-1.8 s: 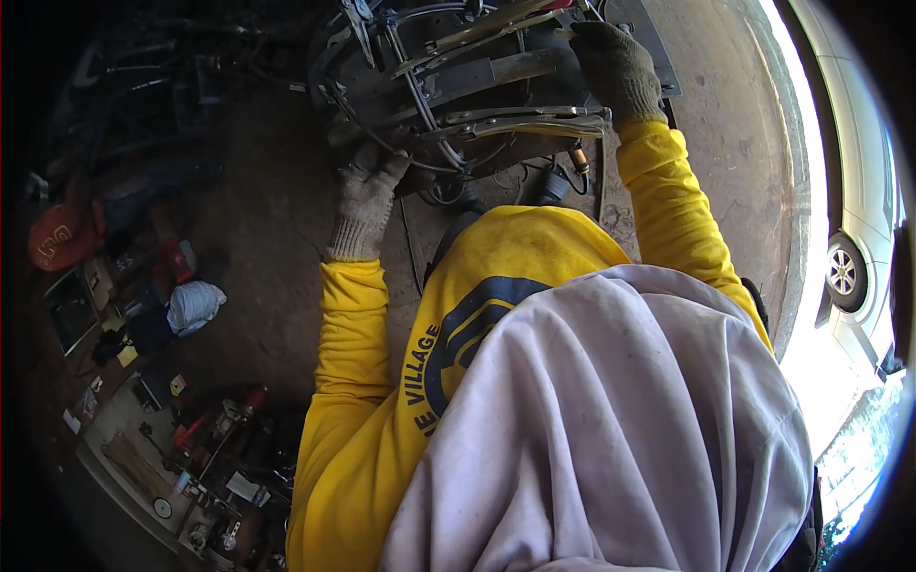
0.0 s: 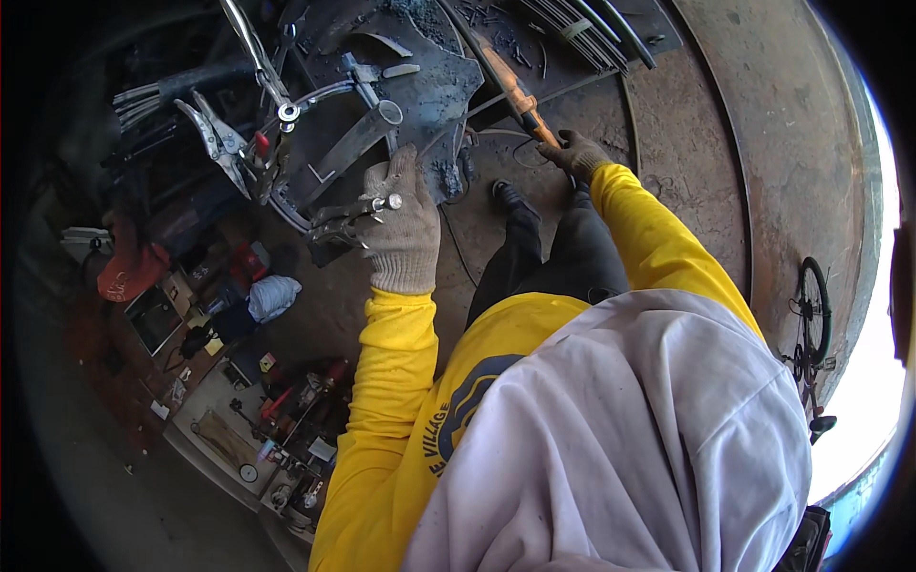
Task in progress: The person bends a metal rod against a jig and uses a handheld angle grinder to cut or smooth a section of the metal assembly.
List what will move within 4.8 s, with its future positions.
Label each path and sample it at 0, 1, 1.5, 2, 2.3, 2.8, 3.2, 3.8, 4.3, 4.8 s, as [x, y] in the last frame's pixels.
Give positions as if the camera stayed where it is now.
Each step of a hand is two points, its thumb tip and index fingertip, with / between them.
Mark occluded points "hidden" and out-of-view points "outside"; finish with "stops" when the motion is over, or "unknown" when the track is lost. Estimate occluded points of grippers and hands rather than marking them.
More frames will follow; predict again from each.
orange angle grinder: [512, 90] [552, 46] [630, 40] [681, 83] [678, 98] [724, 141] [737, 150] [733, 156] [733, 185] [702, 222]
thin curved metal rod: [424, 152] [419, 152] [420, 150] [448, 188] stops
left hand: [416, 174]/[408, 153] [413, 172]/[409, 153] [419, 166]/[414, 146] [597, 259]/[571, 181] [733, 226]/[695, 117] [733, 247]/[742, 164] [745, 254]/[745, 180] [744, 253]/[740, 162] [749, 235]/[737, 156] [716, 266]/[733, 182]
right hand: [543, 148]/[564, 134] [578, 132]/[597, 123] [618, 150]/[640, 139] [642, 220]/[671, 197] [635, 253]/[671, 215] [635, 296]/[640, 241] [654, 296]/[647, 232] [637, 286]/[643, 235] [782, 272]/[775, 149] [696, 172]/[739, 110]

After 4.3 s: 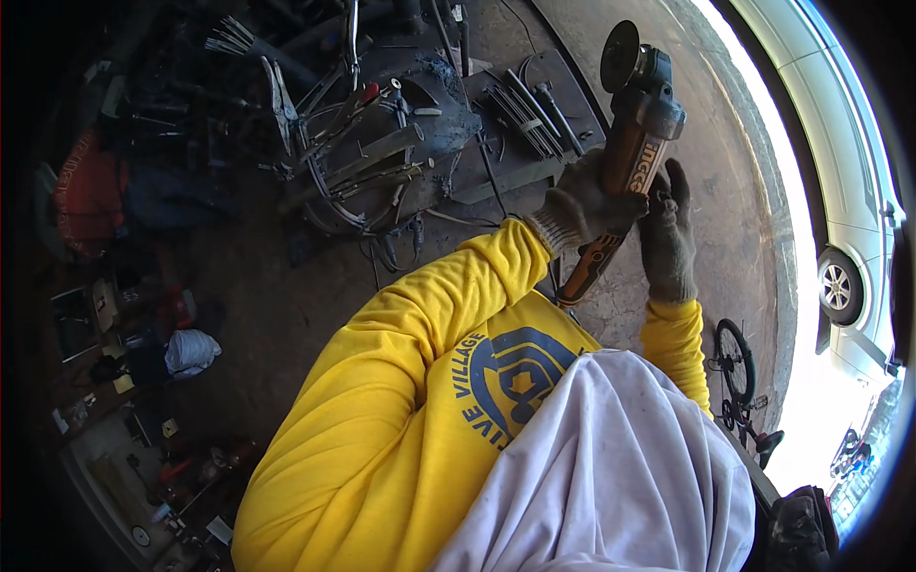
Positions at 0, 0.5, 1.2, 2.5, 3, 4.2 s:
orange angle grinder: [630, 164] [620, 186] [610, 192] [559, 168] hidden [547, 166]
thin curved metal rod: [396, 203] [396, 203] [441, 154] [450, 147] stops
left hand: [648, 205]/[635, 170] [633, 241]/[635, 186] [448, 167]/[451, 146] [444, 161]/[454, 133] stops
right hand: [669, 200]/[659, 162] [610, 170]/[634, 142] [599, 183]/[610, 155] [546, 179]/[552, 141] unknown

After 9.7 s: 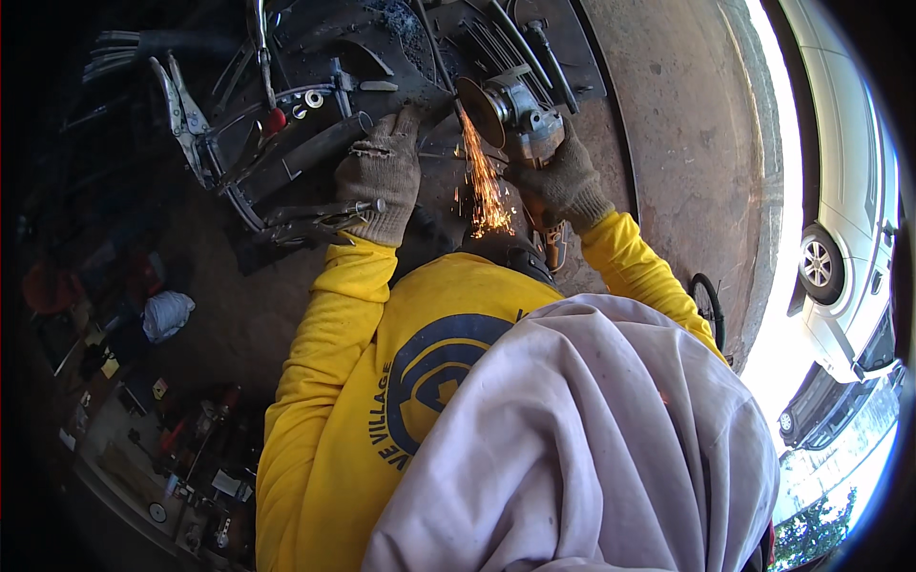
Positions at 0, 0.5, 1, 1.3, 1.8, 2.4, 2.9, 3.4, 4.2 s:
orange angle grinder: [532, 146] [534, 146] [535, 150] [535, 148] [534, 146] [558, 149] stops
thin curved metal rod: [415, 124] [415, 126] [415, 126] [416, 125] [415, 126] [433, 134] [429, 168] [437, 173] [433, 180]
left hand: [404, 137]/[412, 108] [404, 138]/[413, 106] [405, 138]/[411, 107] [404, 138]/[412, 106] [402, 141]/[410, 108] [435, 138]/[437, 119] [451, 143]/[458, 129] [453, 149]/[462, 137] [451, 150]/[461, 147]
right hand: [507, 171]/[535, 120] [507, 167]/[537, 115] [507, 174]/[537, 122] [509, 171]/[538, 119] [512, 169]/[535, 114] [530, 176]/[566, 117] [529, 178]/[572, 123] [528, 175]/[576, 116] [532, 178]/[578, 125]

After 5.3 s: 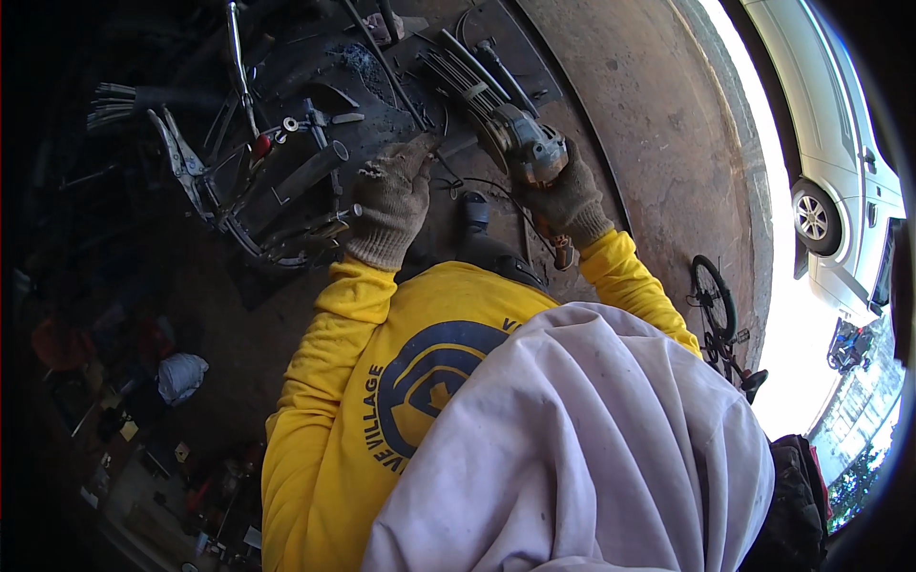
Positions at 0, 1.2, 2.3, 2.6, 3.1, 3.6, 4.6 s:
orange angle grinder: [535, 160] [567, 184] [546, 180] [539, 179] [554, 177] [538, 175] [535, 173]
thin curved metal rod: [418, 154] [408, 152] [401, 149] [399, 149] stops
left hand: [426, 159]/[432, 134] [392, 141]/[397, 132] [385, 134]/[387, 127] [384, 137]/[387, 129] [376, 139]/[378, 130] [381, 134]/[384, 123] [372, 133]/[376, 126]
right hand: [514, 188]/[544, 136] [543, 198]/[578, 161] unknown

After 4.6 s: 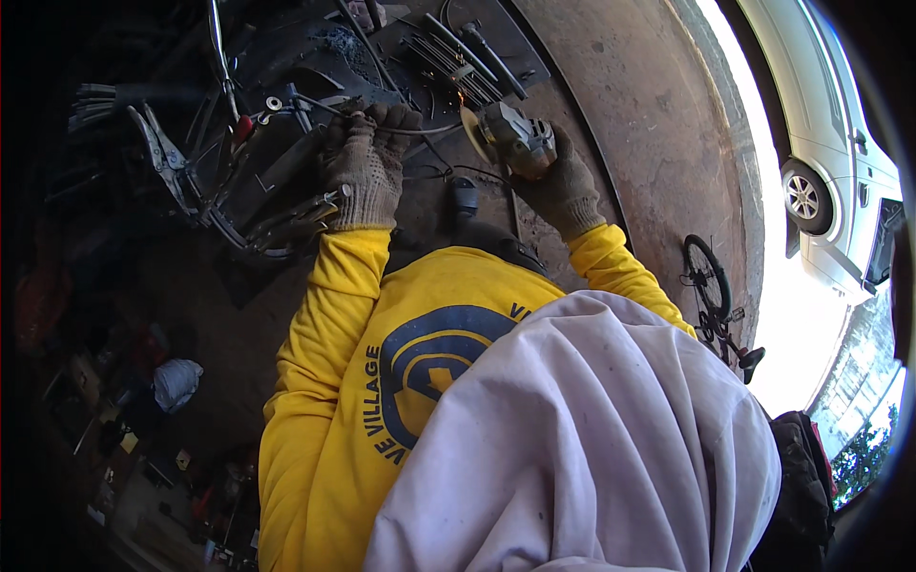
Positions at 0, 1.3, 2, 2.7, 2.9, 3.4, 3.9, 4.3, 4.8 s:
orange angle grinder: [527, 152] [531, 151] [534, 151] [528, 152] [541, 154] [527, 150] [531, 149] [525, 149] [559, 156]
right hand: [513, 174]/[545, 125] [516, 176]/[551, 124] [517, 175]/[553, 127] [515, 175]/[545, 125] [521, 176]/[560, 130] [513, 174]/[547, 122] [518, 173]/[552, 126] [514, 172]/[544, 121] [528, 179]/[566, 135]

